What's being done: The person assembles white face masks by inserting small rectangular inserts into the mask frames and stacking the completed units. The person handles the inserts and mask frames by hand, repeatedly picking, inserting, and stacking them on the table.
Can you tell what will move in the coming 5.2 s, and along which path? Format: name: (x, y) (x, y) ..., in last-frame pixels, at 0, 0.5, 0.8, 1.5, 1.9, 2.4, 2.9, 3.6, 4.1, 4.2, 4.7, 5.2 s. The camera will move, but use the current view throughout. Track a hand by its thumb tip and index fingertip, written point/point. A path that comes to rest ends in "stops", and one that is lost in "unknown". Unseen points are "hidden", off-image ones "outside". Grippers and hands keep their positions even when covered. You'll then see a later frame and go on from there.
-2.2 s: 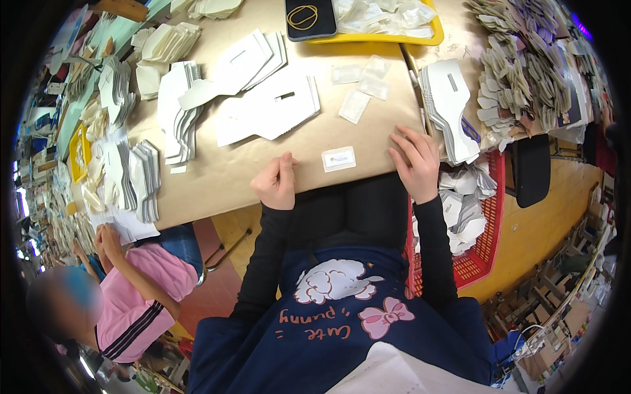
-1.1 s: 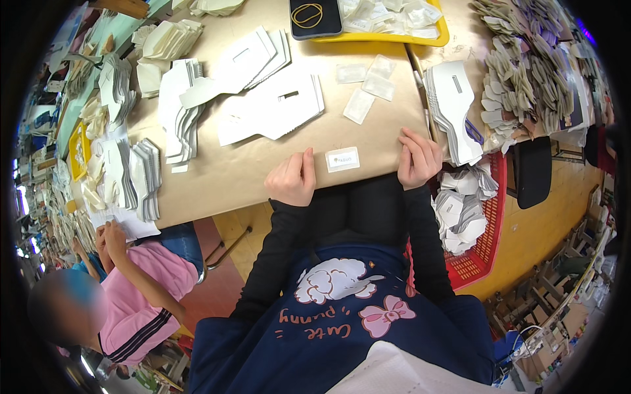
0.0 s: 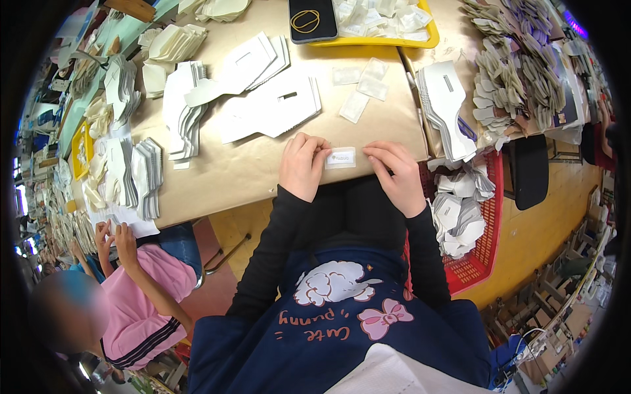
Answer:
white slotted mask frame: (273, 106) (273, 106) (274, 109) (295, 147) (325, 170) stops
left hand: (326, 150)/(323, 150) (306, 151)/(304, 141) (279, 124)/(255, 103) (280, 142)/(270, 125) (320, 165)/(317, 156) stops
right hand: (373, 159)/(369, 151) (363, 156)/(360, 149) (368, 158)/(364, 150) (373, 161)/(371, 145) (363, 171)/(367, 177) stops

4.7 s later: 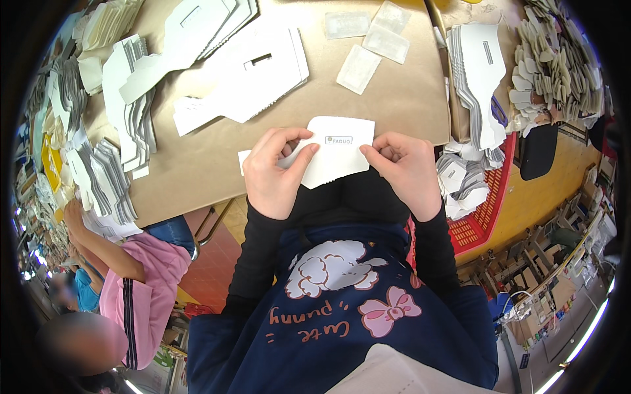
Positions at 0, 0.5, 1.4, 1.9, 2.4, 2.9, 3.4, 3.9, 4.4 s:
white slotted mask frame: (318, 154) (319, 154) (319, 153) (314, 152) (314, 147) (320, 155) (309, 139) stops
left hand: (310, 148)/(303, 135) (310, 148)/(305, 136) (319, 145)/(315, 138) (323, 148)/(321, 132) (326, 149)/(313, 122) (318, 148)/(302, 126) (310, 136)/(303, 112) (317, 135)/(305, 108) (314, 141)/(308, 118)
right hand: (364, 150)/(374, 156) (367, 149)/(375, 156) (364, 149)/(347, 136) (358, 170)/(344, 145) (372, 159)/(372, 130) (368, 159)/(376, 125) (350, 170)/(345, 147) (346, 166)/(336, 138) (376, 158)/(376, 131)

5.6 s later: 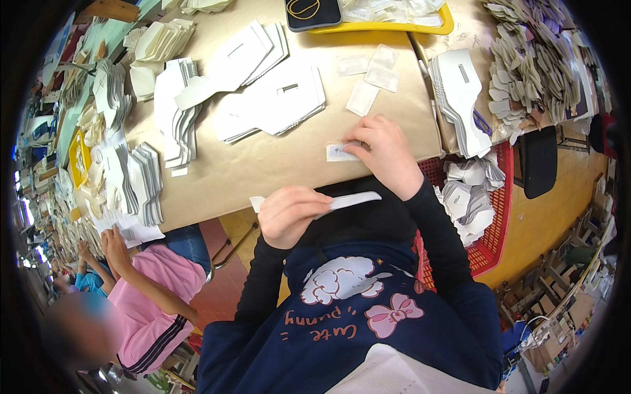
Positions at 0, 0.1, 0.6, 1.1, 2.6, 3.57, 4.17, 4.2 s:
white slotted mask frame: (325, 204) (324, 203) (330, 164) stops
left hand: (328, 207)/(324, 202) (319, 193)/(308, 186) (332, 155)/(325, 146) (327, 156)/(323, 144) stops
right hand: (350, 147)/(349, 141) (348, 140)/(347, 132) (370, 159)/(375, 165) (366, 159)/(377, 164) (366, 157)/(377, 165) (366, 158)/(378, 163) stops

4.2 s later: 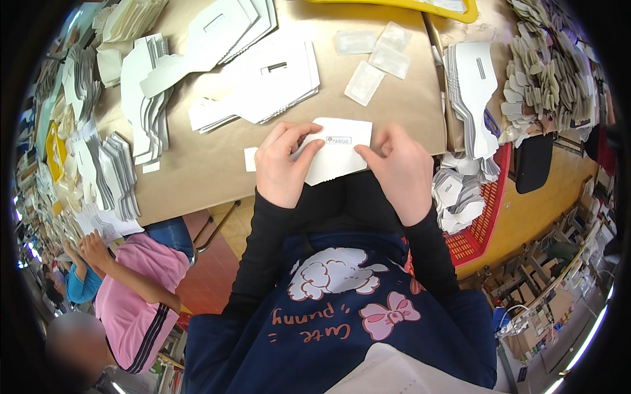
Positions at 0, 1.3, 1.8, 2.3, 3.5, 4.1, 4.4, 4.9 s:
left hand: (318, 143)/(314, 129) (318, 138)/(314, 124) (318, 138)/(316, 123) (319, 137)/(316, 124) (317, 162)/(324, 144) (315, 167)/(332, 141) (315, 171)/(336, 140) (321, 168)/(338, 140)
right hand: (366, 149)/(378, 153) (363, 148)/(344, 137) (362, 147)/(354, 127) (359, 149)/(345, 138) (357, 172)/(347, 147) (360, 175)/(347, 146) (362, 173)/(356, 151) (363, 151)/(354, 140)

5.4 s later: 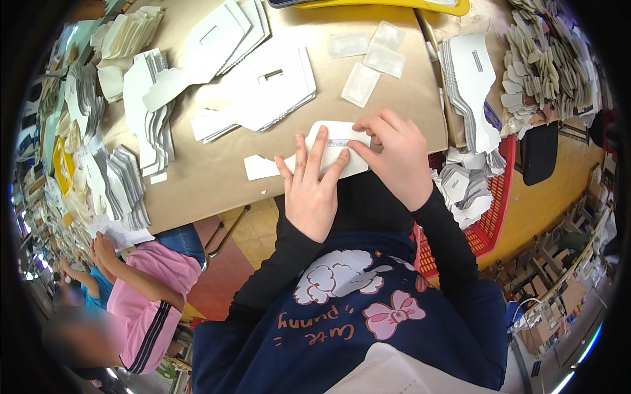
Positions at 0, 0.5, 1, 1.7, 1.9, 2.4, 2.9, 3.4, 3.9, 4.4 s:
small white logo label: (339, 143) (339, 143) (339, 144) (339, 142) (339, 143) (355, 171) (357, 144) (347, 135) stops
white slotted mask frame: (319, 155) (319, 155) (320, 155) (320, 155) (320, 157) (337, 187) (337, 161) (328, 146) stops
left hand: (326, 176)/(342, 154) (316, 171)/(331, 150) (328, 153)/(322, 133) (325, 151)/(314, 116) (322, 147)/(313, 123) (344, 169)/(340, 152) (343, 140)/(334, 131) (327, 149)/(328, 135) (332, 143)/(329, 121) (329, 139)/(312, 107)
right hand: (361, 141)/(363, 131) (353, 149)/(351, 134) (353, 150)/(348, 129) (352, 147)/(349, 126) (361, 147)/(362, 110) (365, 170)/(359, 159) (371, 140)/(371, 136) (370, 161)/(372, 146) (362, 148)/(366, 123) (377, 145)/(379, 118)

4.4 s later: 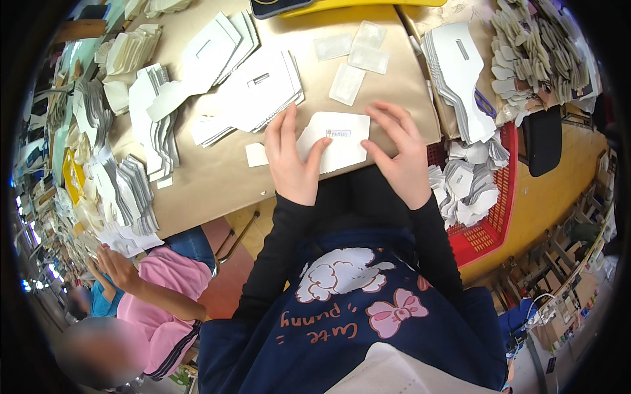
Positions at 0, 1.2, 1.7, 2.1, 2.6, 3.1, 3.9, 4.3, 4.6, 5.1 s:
small white logo label: (338, 133) (404, 29) (209, 45) stops
white slotted mask frame: (319, 145) (389, 65) (195, 68) stops
small white logo label: (347, 84) (347, 84) (347, 84) (347, 84) (347, 84) (349, 86) (355, 138) (355, 146) (346, 146) (342, 135)
left hand: (323, 140)/(304, 110) (248, 136)/(246, 124) (210, 152)/(206, 144) (266, 101)/(240, 84) (345, 101)/(327, 80) (337, 97)/(328, 91) (329, 134)/(319, 107) (336, 147)/(327, 117) (341, 142)/(340, 127) (323, 155)/(317, 138)
right hand: (370, 142)/(370, 115) (421, 68)/(440, 32) (233, 111)/(225, 92) (373, 71)/(381, 45) (369, 76)/(368, 58) (373, 69)/(372, 55) (364, 136)/(368, 98) (367, 140)/(367, 114) (357, 143)/(358, 121) (363, 135)/(367, 116)

